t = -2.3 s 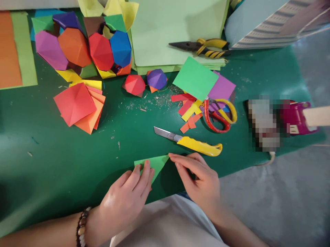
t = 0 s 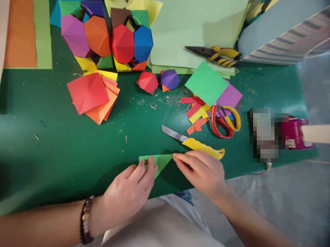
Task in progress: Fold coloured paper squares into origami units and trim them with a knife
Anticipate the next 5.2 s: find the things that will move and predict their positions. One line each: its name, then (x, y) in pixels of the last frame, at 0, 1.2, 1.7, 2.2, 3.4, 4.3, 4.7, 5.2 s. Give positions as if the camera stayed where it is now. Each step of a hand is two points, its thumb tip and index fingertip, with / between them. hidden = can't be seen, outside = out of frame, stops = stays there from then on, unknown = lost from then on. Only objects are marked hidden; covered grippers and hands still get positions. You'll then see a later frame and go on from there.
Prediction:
small folded green paper: (158, 163) (158, 164) (156, 162) (157, 163) (155, 166) (167, 184) (161, 173) (162, 169)
left hand: (151, 183)/(156, 168) (150, 183)/(156, 168) (152, 185)/(155, 167) (152, 185)/(154, 168) (145, 183)/(152, 167) (156, 191)/(158, 190) (153, 182)/(151, 181) (145, 182)/(153, 179)
right hand: (177, 157)/(173, 158) (164, 191)/(158, 188) (167, 172)/(168, 176) (175, 154)/(177, 158) (153, 198)/(151, 202) (184, 184)/(171, 186) (169, 174)/(168, 174) (164, 169)/(171, 174)

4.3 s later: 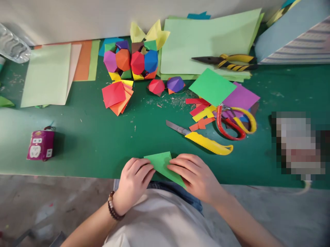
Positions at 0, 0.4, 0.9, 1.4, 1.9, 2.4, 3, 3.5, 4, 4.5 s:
small folded green paper: (163, 166) (160, 156) (160, 152) (160, 153) (161, 150) (161, 148) (161, 151) stops
left hand: (153, 168)/(155, 168) (151, 161)/(150, 161) (145, 158)/(151, 158) (148, 159)/(152, 156) (152, 169)/(158, 165) (155, 169)/(162, 165) (156, 169)/(163, 165) (156, 169)/(163, 155) (152, 167)/(164, 160) (151, 167)/(165, 163)
right hand: (179, 170)/(166, 168) (166, 158)/(165, 157) (163, 154)/(168, 160) (164, 154)/(168, 158) (173, 155)/(174, 146) (171, 168)/(165, 159) (174, 152)/(172, 153) (167, 164)/(163, 166) (168, 169)/(164, 170) (173, 153)/(173, 160)

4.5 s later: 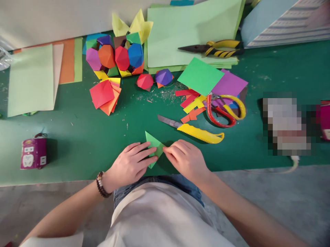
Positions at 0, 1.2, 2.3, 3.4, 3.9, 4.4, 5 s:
small folded green paper: (154, 148) (147, 148) hidden hidden hidden hidden hidden
yellow-handled knife: (191, 130) (202, 92) outside (195, 46) (195, 38) (190, 36) (187, 38)
left hand: (147, 164)/(159, 159) (145, 146)/(149, 137) unknown
right hand: (167, 148)/(167, 155) (205, 95)/(193, 87) unknown

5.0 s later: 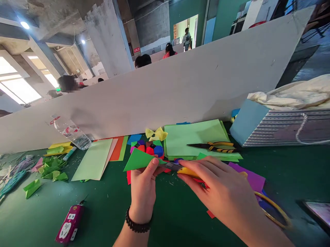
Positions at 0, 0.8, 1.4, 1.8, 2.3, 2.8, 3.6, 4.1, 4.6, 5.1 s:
small folded green paper: (140, 160) (141, 161) (143, 161) (144, 161) (143, 160) (145, 161) (152, 165) (149, 165) (152, 165) (149, 168)
left hand: (158, 157)/(158, 159) (150, 156)/(150, 153) (153, 156)/(151, 157) (155, 158)/(155, 157) (153, 156)/(152, 154) (150, 155)/(150, 154) (157, 158)/(157, 155) (153, 157)/(153, 157) (155, 158)/(155, 157) (150, 158)/(151, 160)
right hand: (185, 170)/(183, 165) (190, 171)/(184, 166) (192, 171)/(187, 165) (193, 171)/(186, 166) (192, 171)/(187, 164) (192, 172)/(186, 165) (191, 173)/(184, 166) (192, 172)/(188, 165) (187, 172)/(183, 165) (188, 174)/(185, 168)

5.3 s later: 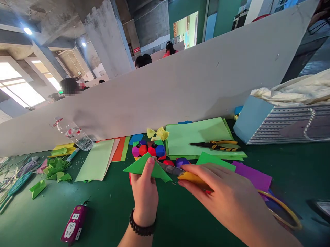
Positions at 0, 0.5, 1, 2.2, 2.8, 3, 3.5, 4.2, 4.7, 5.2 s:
small folded green paper: (148, 168) (151, 170) (149, 168) (153, 167) (167, 169) (142, 164) (163, 194) (189, 198) (173, 196) (137, 178)
yellow-handled knife: (186, 176) (184, 178) (184, 173) (187, 170) (204, 164) (206, 157) (180, 178) (214, 169) (193, 177) (261, 165)
narrow green paper strip: hidden hidden hidden hidden (180, 170) (190, 162) (196, 180) stops
left hand: (150, 158)/(151, 160) (153, 159)/(154, 161) (151, 158)/(152, 159) (152, 156)/(155, 166) (165, 158)/(169, 157) (143, 157)/(143, 153) (161, 181)/(159, 174) (184, 199)/(180, 178) (159, 191)/(156, 182) (129, 169)/(128, 166)
right hand: (188, 176)/(185, 170) (186, 178)/(182, 173) (187, 174)/(180, 168) (191, 170)/(186, 163) (185, 167)/(183, 157) (198, 162)/(194, 157) (171, 187)/(176, 183) (193, 178)/(195, 172) (180, 182)/(178, 177) (231, 169)/(226, 161)

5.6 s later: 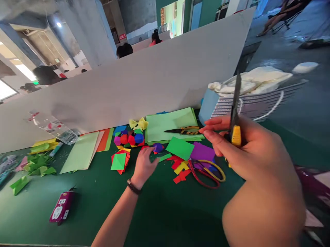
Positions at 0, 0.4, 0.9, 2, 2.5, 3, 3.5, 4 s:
yellow-handled knife: (235, 130) (225, 132) (169, 176) (177, 185) stops
bright green rectangular paper sheet: (180, 148) (182, 147) (133, 177) (144, 208) (133, 217) (135, 226) (139, 225) (148, 213)
left hand: (156, 157)/(154, 148) (173, 148)/(169, 135) (130, 176)/(127, 168) (131, 217)/(131, 218) (132, 218)/(141, 222) (135, 223)/(136, 227) (137, 214)/(141, 222) (150, 244)/(149, 224)
right hand: (204, 130)/(207, 128) (204, 132)/(207, 130) (170, 176)/(167, 171) (165, 219)/(158, 218) (167, 227)/(158, 223) (167, 229)/(155, 225) (166, 231)/(155, 229) (158, 220)/(159, 217)

